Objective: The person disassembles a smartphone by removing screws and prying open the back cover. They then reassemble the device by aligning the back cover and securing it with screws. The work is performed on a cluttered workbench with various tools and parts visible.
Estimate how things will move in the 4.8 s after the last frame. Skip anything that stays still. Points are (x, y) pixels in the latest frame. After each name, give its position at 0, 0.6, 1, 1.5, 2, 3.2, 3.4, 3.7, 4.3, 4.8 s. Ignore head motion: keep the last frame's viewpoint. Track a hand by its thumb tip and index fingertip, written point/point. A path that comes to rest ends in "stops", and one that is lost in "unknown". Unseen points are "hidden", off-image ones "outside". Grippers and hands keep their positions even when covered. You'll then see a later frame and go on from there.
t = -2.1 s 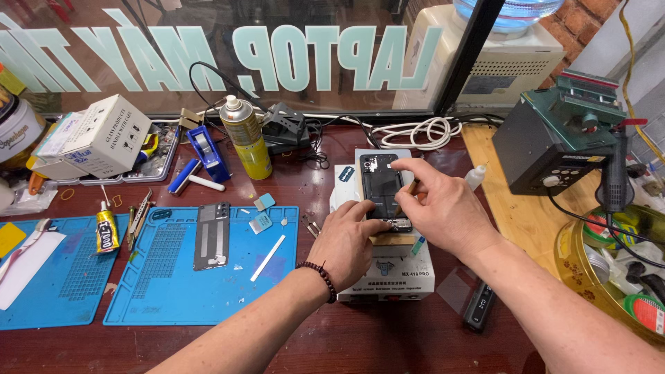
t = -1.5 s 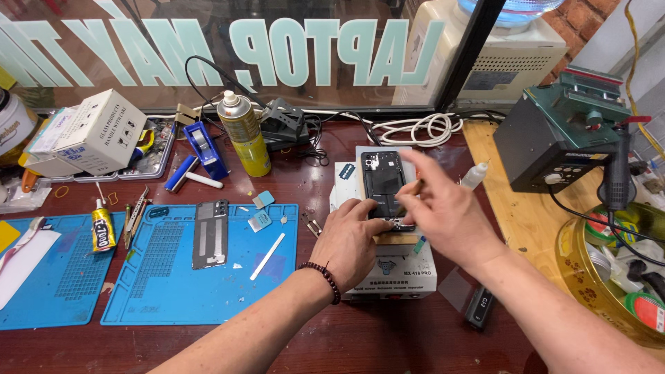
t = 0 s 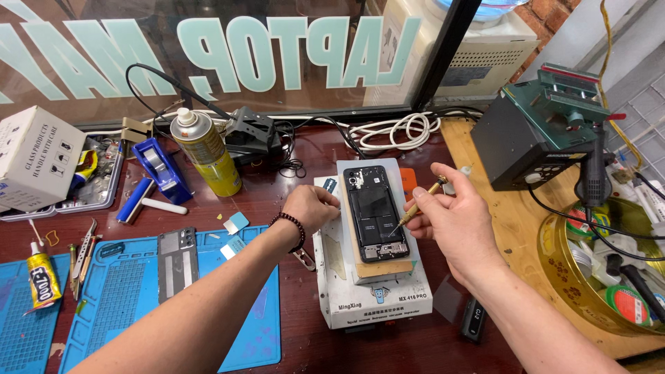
gold precision screwdriver: (419, 205) (422, 215) (428, 213) (429, 216) (430, 218) (430, 219) (430, 221) (428, 222) (427, 179) (422, 178)
left hand: (335, 213)/(335, 209) (327, 209)/(330, 210) (337, 206)/(332, 203) (330, 210)/(332, 208) (325, 205)/(330, 207) (322, 212)/(326, 204) (323, 210)/(326, 206) (324, 211)/(324, 209) (345, 191)/(348, 189) (361, 197)/(364, 196)
right hand: (419, 192)/(431, 168) (425, 201)/(436, 177) (430, 200)/(441, 177) (432, 204)/(442, 180) (433, 206)/(443, 182) (432, 207)/(440, 185) (431, 209)/(441, 186) (429, 209)/(438, 187) (428, 172)/(453, 136) (424, 171)/(444, 133)

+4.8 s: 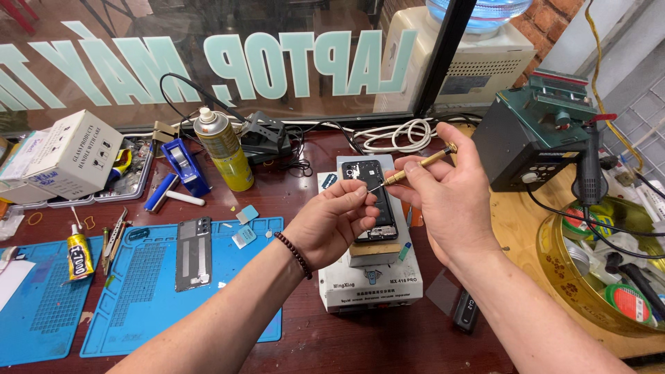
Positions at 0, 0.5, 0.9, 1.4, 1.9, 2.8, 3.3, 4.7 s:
gold precision screwdriver: (412, 169) (416, 178) (426, 184) (418, 197) (418, 198) (408, 191) (401, 190) (408, 195)
left hand: (359, 189)/(363, 188) (370, 200)/(371, 197) (373, 199)/(375, 201) (366, 245)/(390, 227) (363, 254)/(388, 231) (365, 251)/(389, 231) (369, 249)/(390, 231) (371, 250)/(389, 232)
right hand: (413, 161)/(434, 129) (411, 176)/(430, 142) (421, 181)/(442, 148) (412, 198)/(423, 162) (411, 201)/(423, 165) (393, 195)/(397, 160) (393, 196)/(386, 165) (396, 200)/(398, 164)

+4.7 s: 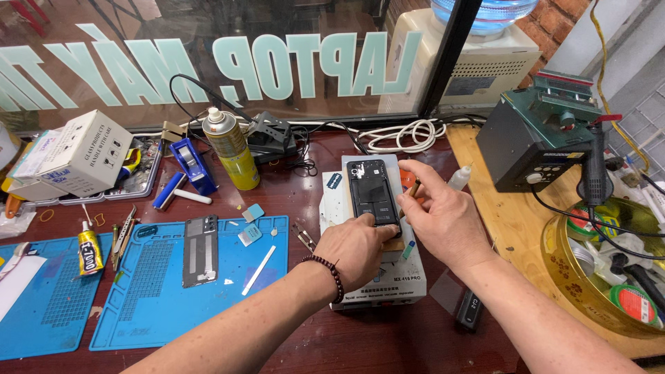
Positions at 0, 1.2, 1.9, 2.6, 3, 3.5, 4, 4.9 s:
gold precision screwdriver: (412, 194) (436, 197) (422, 180) (414, 183) (416, 194) (415, 207) (410, 207) (390, 211)
left hand: (375, 249)/(393, 231) (334, 203)/(336, 201) (361, 199)/(363, 198) (365, 203)/(365, 202) (379, 218)/(382, 205) (357, 226)/(361, 216) (353, 227)/(359, 223) (372, 226)/(377, 220)
right hand: (400, 199)/(402, 164) (429, 197)/(444, 162) (428, 172)/(446, 147) (413, 179)/(424, 142) (413, 190)/(422, 159) (410, 205)/(419, 175) (403, 207)/(408, 175) (387, 218)/(380, 183)

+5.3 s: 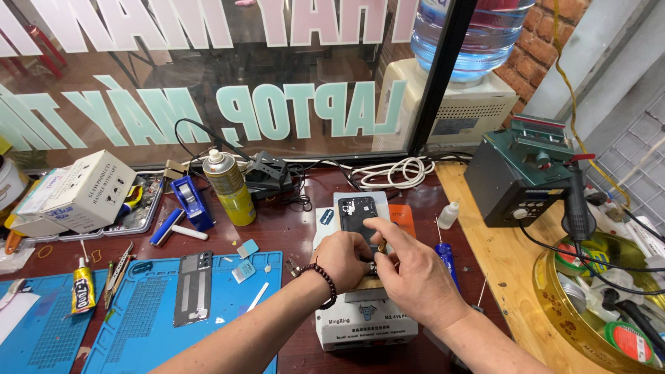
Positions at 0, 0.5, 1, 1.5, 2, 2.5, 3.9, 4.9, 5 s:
gold precision screwdriver: (379, 248) (380, 247) (373, 248) (390, 232) (323, 241) (296, 232) (380, 200) (387, 221) (392, 224)
left hand: (368, 267)/(366, 258) (363, 268)/(362, 256) (358, 260)/(361, 251) (365, 253)/(365, 250) (186, 297)/(187, 294) (166, 304)/(163, 305) (320, 217)/(335, 201) (348, 243)/(355, 231) (350, 244)/(357, 232)
right hand: (378, 258)/(369, 222) (368, 251)/(368, 221) (372, 255)/(362, 220) (384, 237)/(390, 194) (316, 243)/(331, 212) (285, 235)/(302, 209) (378, 197)/(401, 168) (380, 217)/(394, 183) (386, 220)/(403, 190)

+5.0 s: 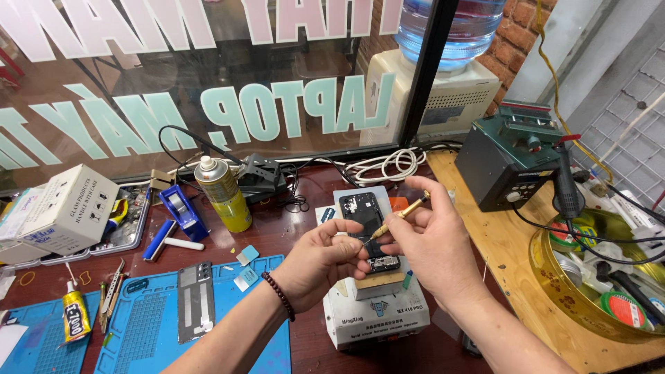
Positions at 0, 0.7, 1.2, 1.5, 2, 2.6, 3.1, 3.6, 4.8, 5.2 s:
gold precision screwdriver: (397, 219) (401, 223) (419, 233) (410, 244) (406, 243) (399, 244) (387, 245) stops
left hand: (355, 243)/(360, 230) (359, 244)/(364, 235) (352, 261)/(351, 255) (354, 270)/(351, 267) (369, 263)/(353, 268) stops
right hand: (391, 216)/(405, 185) (396, 225)/(410, 191) (413, 235)/(428, 200) (400, 251)/(414, 213) (401, 249)/(411, 213) (387, 254)/(395, 217) (379, 241)/(378, 212) (385, 241)/(385, 211) (386, 243)/(383, 215) (381, 239)/(380, 210)

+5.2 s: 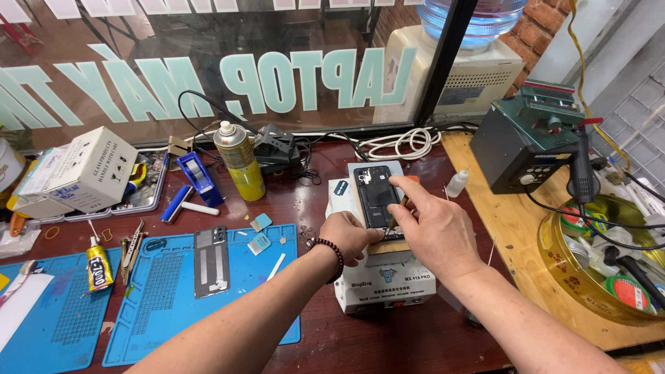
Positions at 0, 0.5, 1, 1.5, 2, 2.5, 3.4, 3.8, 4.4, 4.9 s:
gold precision screwdriver: (398, 213) (396, 211) (380, 195) (214, 232) (153, 255) (195, 260) (367, 182) (415, 178) (420, 185) (417, 186)
left hand: (383, 234)/(360, 237) (381, 233)/(358, 237) (352, 221)/(342, 231) (197, 262)/(200, 263) (117, 303)/(113, 301) (110, 296)/(108, 296) (327, 200)/(326, 196) (369, 200)/(366, 196) (378, 204)/(376, 201) (382, 216)/(381, 212)
right hand: (393, 209)/(394, 181) (390, 217)/(386, 186) (376, 203)/(372, 167) (217, 224)/(221, 219) (157, 244)/(162, 245) (196, 250)/(204, 249) (368, 173)/(383, 142) (412, 167)/(443, 144) (417, 177)/(445, 154) (412, 184)/(440, 151)

